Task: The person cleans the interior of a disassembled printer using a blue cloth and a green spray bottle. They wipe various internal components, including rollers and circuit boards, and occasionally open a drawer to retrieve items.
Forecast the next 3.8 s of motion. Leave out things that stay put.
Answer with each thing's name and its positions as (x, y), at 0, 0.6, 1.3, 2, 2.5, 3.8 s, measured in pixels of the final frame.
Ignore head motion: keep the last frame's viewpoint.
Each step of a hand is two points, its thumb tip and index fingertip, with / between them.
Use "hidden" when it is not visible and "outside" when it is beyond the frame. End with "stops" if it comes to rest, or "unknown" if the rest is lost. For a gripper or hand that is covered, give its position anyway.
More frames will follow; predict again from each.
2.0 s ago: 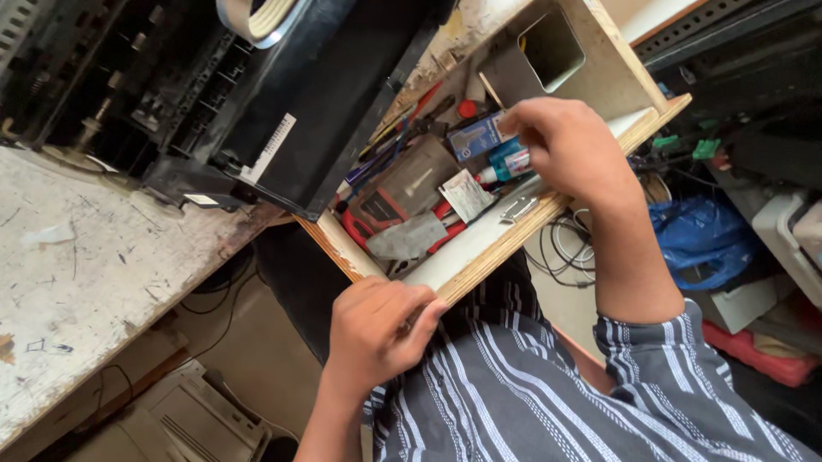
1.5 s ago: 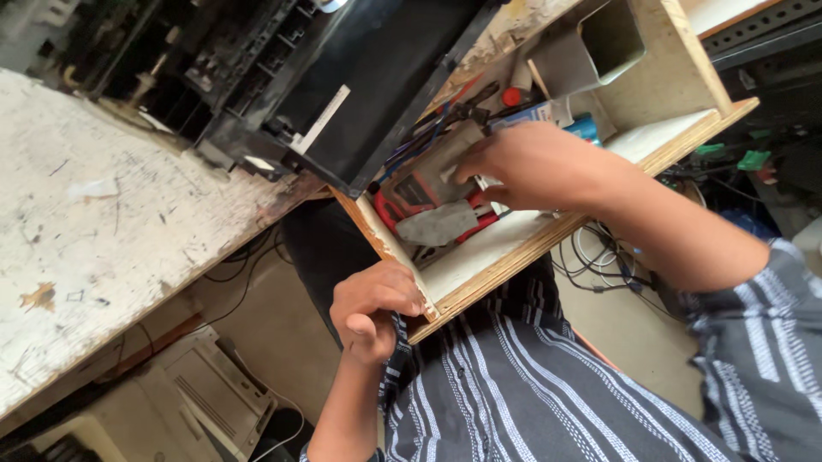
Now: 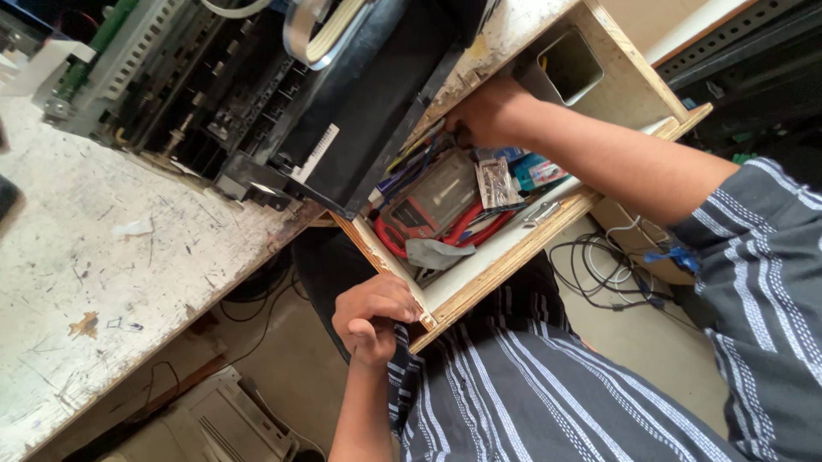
red utility knife: (488, 230) (488, 230) (488, 230) (488, 230) (516, 214) (523, 196)
small white printed packet: (497, 182) (505, 200) (530, 138) (520, 147) (514, 154) (514, 154)
small blue box: (501, 153) (501, 151) (501, 148) (497, 146) (508, 136) (508, 136)
teal glue bottle: (539, 171) (539, 171) (556, 156) hidden hidden (562, 158)
left hand: (353, 330)/(405, 317) (364, 331)/(411, 315) (371, 333)/(416, 316) (481, 216)/(470, 213) (499, 195)/(497, 199) (512, 202)/(505, 205)
right hand: (462, 141)/(451, 128) (480, 202)/(478, 197) (492, 208)/(493, 202) (515, 208)/(519, 203) (546, 198)/(541, 196) (555, 187)/(554, 182)

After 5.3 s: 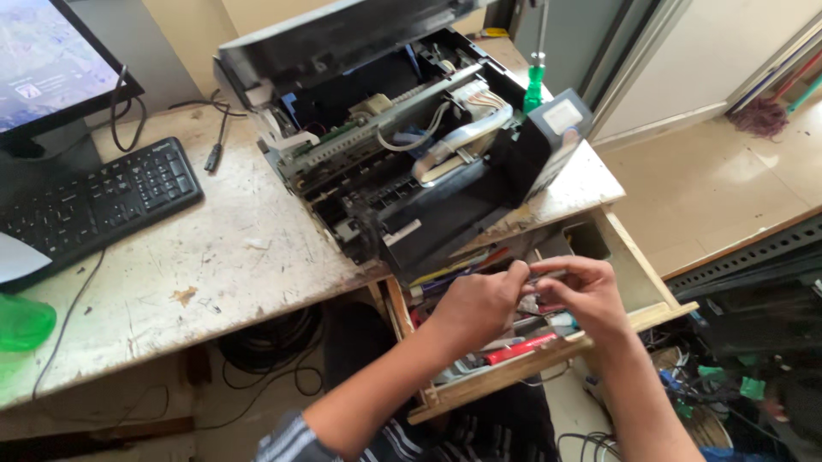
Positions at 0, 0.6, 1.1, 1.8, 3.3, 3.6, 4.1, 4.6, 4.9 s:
blue cloth: hidden hidden (412, 130) (419, 150) (399, 145) (405, 140) (419, 129) (422, 127) (434, 131)
thin metal tool: (534, 272) (441, 89) hidden hidden hidden hidden hidden hidden hidden
left hand: (517, 294)/(516, 278) (268, 212)/(243, 208) (275, 211)/(257, 207) (281, 213)/(267, 212) (282, 216)/(267, 216) stops
right hand: (541, 280)/(533, 267) (437, 88)/(436, 90) (437, 103)/(460, 118) (465, 116)/(459, 102) (427, 100)/(464, 110) (419, 101)/(420, 89) (437, 101)/(441, 63) (435, 100)/(434, 85) (440, 98)/(438, 68)

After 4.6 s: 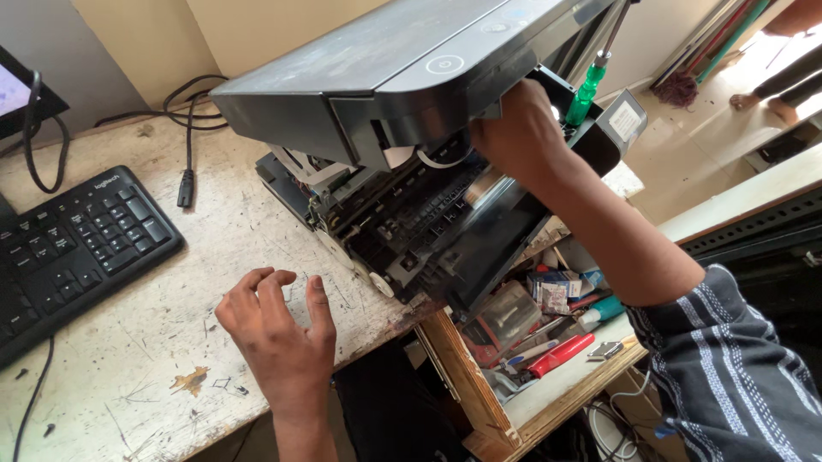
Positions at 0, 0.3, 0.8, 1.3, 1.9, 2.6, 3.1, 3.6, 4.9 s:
blue cloth: (455, 150) (468, 155) (434, 170) (429, 184) hidden hidden (425, 184) (428, 193) (357, 241)
thin metal tool: hidden hidden hidden hidden hidden hidden (450, 122) (513, 112) (381, 186)
right hand: (470, 119)/(469, 103) (475, 118)/(476, 85) (457, 110)/(464, 75) (463, 123)/(461, 109) (483, 101)/(494, 95) (490, 97)/(492, 90) (438, 124)/(441, 131) (491, 109)/(496, 115) (391, 174)/(394, 173)

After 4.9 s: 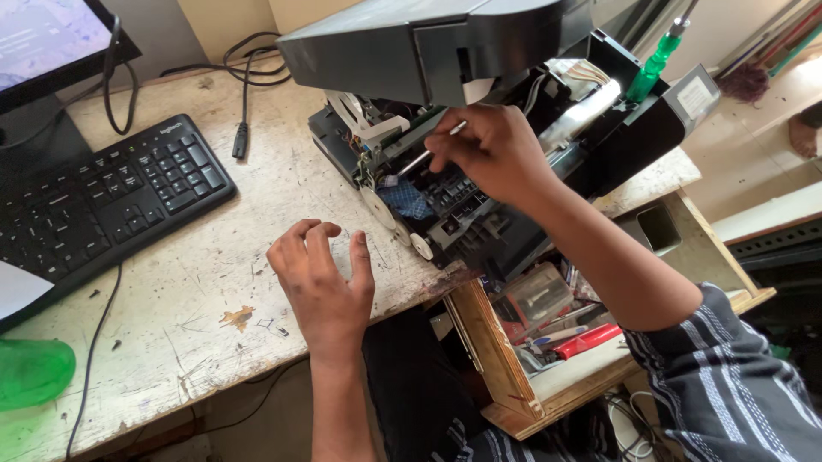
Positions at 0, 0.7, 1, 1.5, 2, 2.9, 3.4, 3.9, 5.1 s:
blue cloth: (405, 200) (433, 177) (442, 186) (439, 153) (613, 167) (592, 197) (593, 195) (586, 169) hidden
thin metal tool: (430, 150) (476, 133) (545, 122) (595, 137) (636, 149) hidden hidden hidden hidden
print head carriage with ink tubes: (578, 77) (578, 77) (578, 77) (578, 77) (578, 77) (583, 75) (510, 130) (442, 188) (443, 171)
left hand: (361, 235)/(337, 233) (360, 236)/(337, 233) (358, 239)/(338, 240) (351, 237)/(334, 245) (348, 239)/(334, 248) (616, 86)/(616, 69) (558, 121)/(530, 125) (495, 161)/(478, 164) (336, 120)/(337, 123)
right hand: (442, 138)/(444, 138) (479, 131)/(482, 133) (544, 105)/(538, 91) (459, 163)/(465, 160) (615, 163)/(601, 159) (611, 208)/(612, 203) (611, 210)/(612, 203) (592, 192)/(585, 181) (503, 130)/(482, 125)

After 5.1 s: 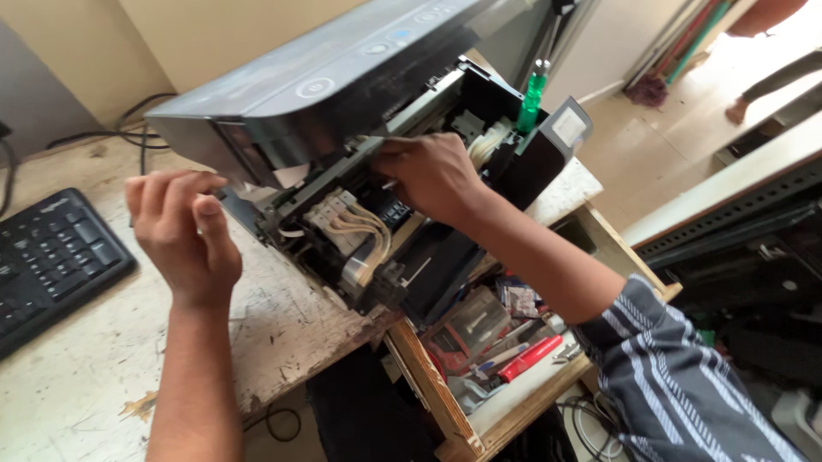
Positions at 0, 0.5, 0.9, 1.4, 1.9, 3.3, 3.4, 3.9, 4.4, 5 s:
blue cloth: hidden hidden hidden hidden hidden (404, 168) (404, 168) (415, 166) stops
left hand: (204, 196)/(220, 192) (206, 195)/(221, 190) (213, 188)/(222, 190) (222, 190)/(229, 191) (220, 193)/(216, 175) (206, 199)/(192, 179) (203, 198)/(190, 181) (192, 200)/(189, 181) (199, 196)/(193, 182) (198, 200)/(196, 186)
right hand: (403, 171)/(383, 168) (462, 110)/(457, 114) (449, 124)/(457, 101) (464, 99)/(464, 85) (450, 107)/(443, 100) (429, 129)/(425, 128) (434, 131)/(429, 127) (444, 105)/(447, 99) (431, 107)/(435, 102) (433, 103)/(438, 98)

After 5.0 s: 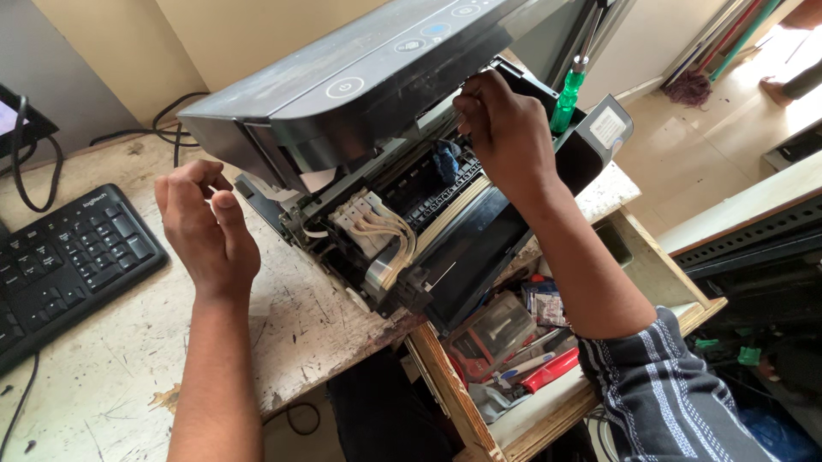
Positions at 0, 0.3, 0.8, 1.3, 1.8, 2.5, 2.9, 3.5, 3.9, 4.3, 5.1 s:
blue cloth: (446, 160) (447, 161) (454, 150) (428, 173) (430, 174) (454, 142) (417, 176) (403, 191) (411, 182) hidden hidden
thin metal tool: hidden hidden hidden (441, 127) (456, 113) (448, 122) (443, 128) (433, 137) (440, 134) hidden hidden
right hand: (463, 98)/(468, 93) (462, 100)/(467, 94) (461, 110)/(469, 82) (447, 133)/(451, 111) (451, 121)/(458, 100) (454, 115)/(465, 100) (434, 137)/(440, 115) (430, 141)/(437, 124) (438, 139)/(439, 124) (421, 154)/(424, 139) (464, 126)/(469, 108)

